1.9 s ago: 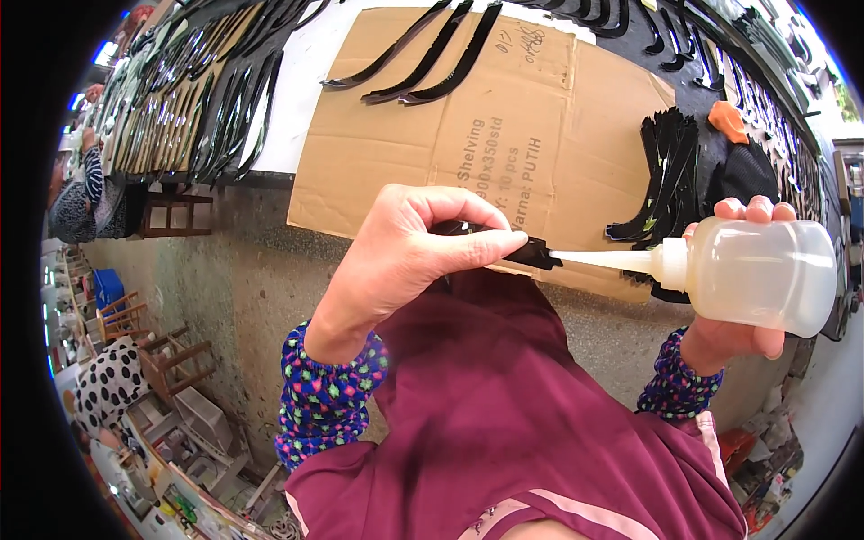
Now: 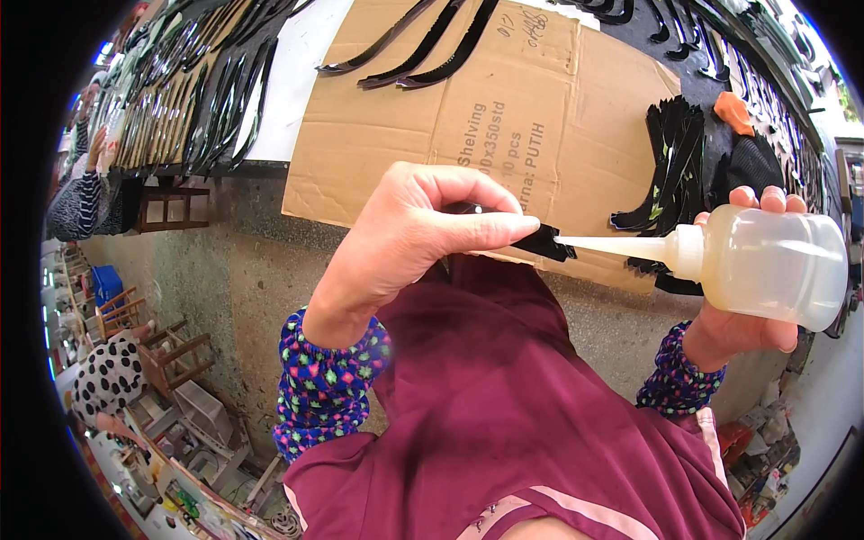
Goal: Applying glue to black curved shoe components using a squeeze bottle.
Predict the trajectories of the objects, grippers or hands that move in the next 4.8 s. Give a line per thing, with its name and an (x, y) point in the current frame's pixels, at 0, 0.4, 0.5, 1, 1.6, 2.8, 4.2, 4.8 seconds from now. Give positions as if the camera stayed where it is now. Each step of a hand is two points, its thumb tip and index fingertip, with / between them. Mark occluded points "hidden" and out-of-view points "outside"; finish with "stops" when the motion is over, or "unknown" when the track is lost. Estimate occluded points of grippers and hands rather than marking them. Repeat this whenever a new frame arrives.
translucent glue squeeze bottle: (759, 265) (757, 266) (758, 267) (757, 272) (744, 247) (789, 300) (755, 263) (743, 280)
black curved shoe strip: (475, 216) (474, 212) (474, 211) (474, 212) (464, 145) (510, 57) stops
left hand: (526, 226)/(522, 221) (526, 220)/(519, 218) (526, 218)/(520, 215) (526, 214)/(518, 215) (510, 109)/(499, 130) (657, 124)/(644, 118) (517, 265)/(525, 241) (517, 270)/(525, 248)
right hand: (786, 351)/(785, 185) (786, 354)/(785, 187) (786, 356)/(785, 187) (785, 358)/(783, 193) (777, 310)/(762, 188) (804, 347)/(802, 274) (782, 350)/(777, 189) (759, 386)/(776, 214)

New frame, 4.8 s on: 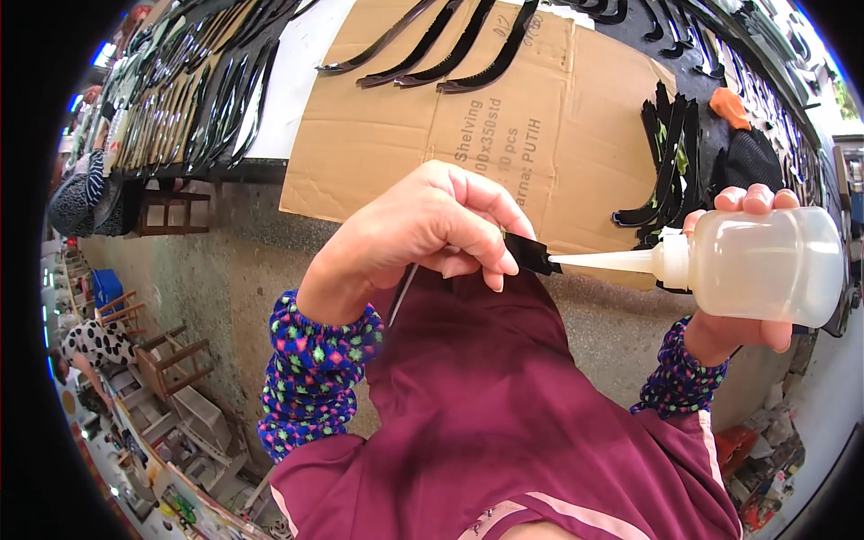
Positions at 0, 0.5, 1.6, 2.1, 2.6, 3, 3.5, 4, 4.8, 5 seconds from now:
translucent glue squeeze bottle: (751, 265) (760, 273) (755, 254) (753, 258) (749, 259) (735, 244) (781, 262) (792, 276) (782, 287) (785, 288)
black curved shoe strip: (452, 243) (459, 238) (463, 239) (464, 233) (463, 227) (468, 181) (507, 53) (537, 70) stops
black curved shoe strip: hidden hidden hidden hidden hidden hidden hidden hidden (613, 126) (584, 160)
left hand: (514, 258)/(523, 237) (520, 254)/(528, 233) (529, 249)/(538, 231) (523, 244)/(535, 225) (522, 238)/(533, 219) (532, 176)/(533, 160) (566, 37)/(546, 12) (673, 144)/(654, 127) (623, 84)/(615, 82) (611, 134)/(610, 117)
right hand: (772, 375)/(779, 195) (772, 382)/(784, 204) (785, 333)/(775, 180) (784, 339)/(774, 182) (780, 340)/(771, 187) (768, 307)/(753, 190) (804, 306)/(790, 228) (809, 323)/(805, 250) (801, 336)/(800, 257) (805, 341)/(802, 252)

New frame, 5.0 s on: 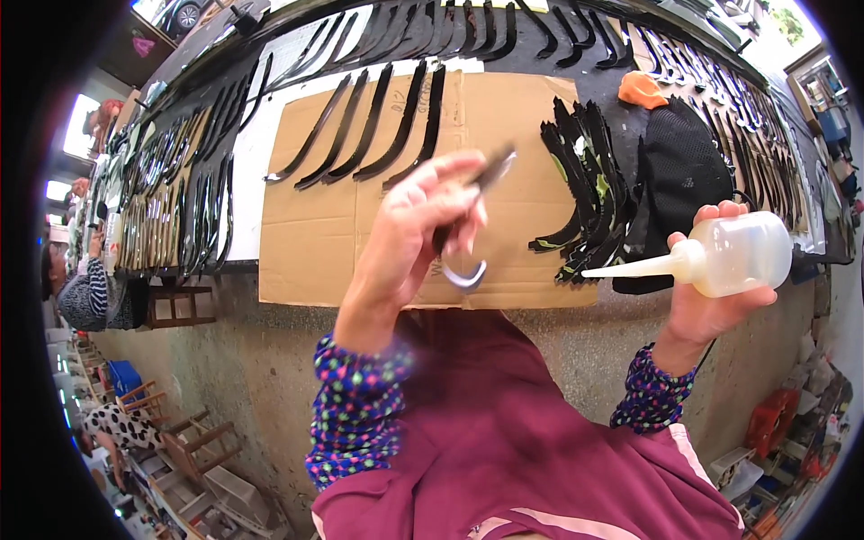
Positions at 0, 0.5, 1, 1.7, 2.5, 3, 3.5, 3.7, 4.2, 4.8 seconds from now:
translucent glue squeeze bottle: (730, 255) (680, 250) (660, 253) (662, 243) (664, 239) (663, 245) (666, 249) (664, 250) (665, 253) (685, 236)
black curved shoe strip: (452, 216) (409, 298) (394, 296) (397, 287) (407, 284) (401, 283) (401, 282) (401, 281) (400, 276) (409, 209)
left hand: (464, 186)/(472, 166) (440, 301)/(445, 283) (435, 298)/(438, 283) (440, 291)/(440, 276) (442, 293)/(445, 279) (441, 291)/(442, 277) (440, 288)/(444, 273) (439, 285)/(443, 270) (434, 277)/(435, 263) (447, 190)/(438, 184)
right hand: (771, 304)/(743, 207) (728, 317)/(695, 167) (702, 327)/(675, 166) (718, 337)/(675, 166) (705, 303)/(676, 155) (711, 315)/(675, 158) (723, 348)/(677, 170) (727, 357)/(678, 174) (722, 351)/(676, 176) (727, 280)/(691, 187)

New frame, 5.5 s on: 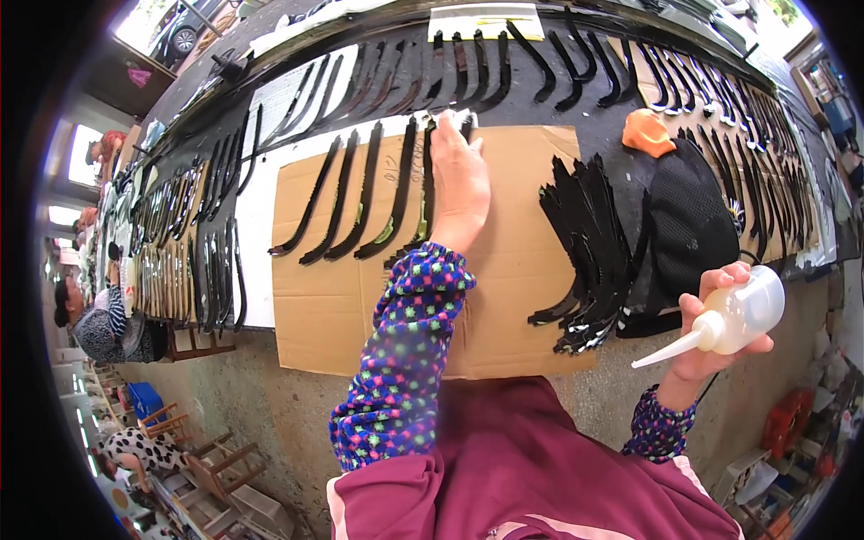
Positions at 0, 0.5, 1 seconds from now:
translucent glue squeeze bottle: (737, 313) (745, 329) (748, 340)
left hand: (476, 142)/(452, 115) (588, 212)/(557, 197) (596, 213)/(568, 187)
right hand: (768, 352)/(750, 267) (770, 372)/(759, 288) (767, 385)/(761, 299)

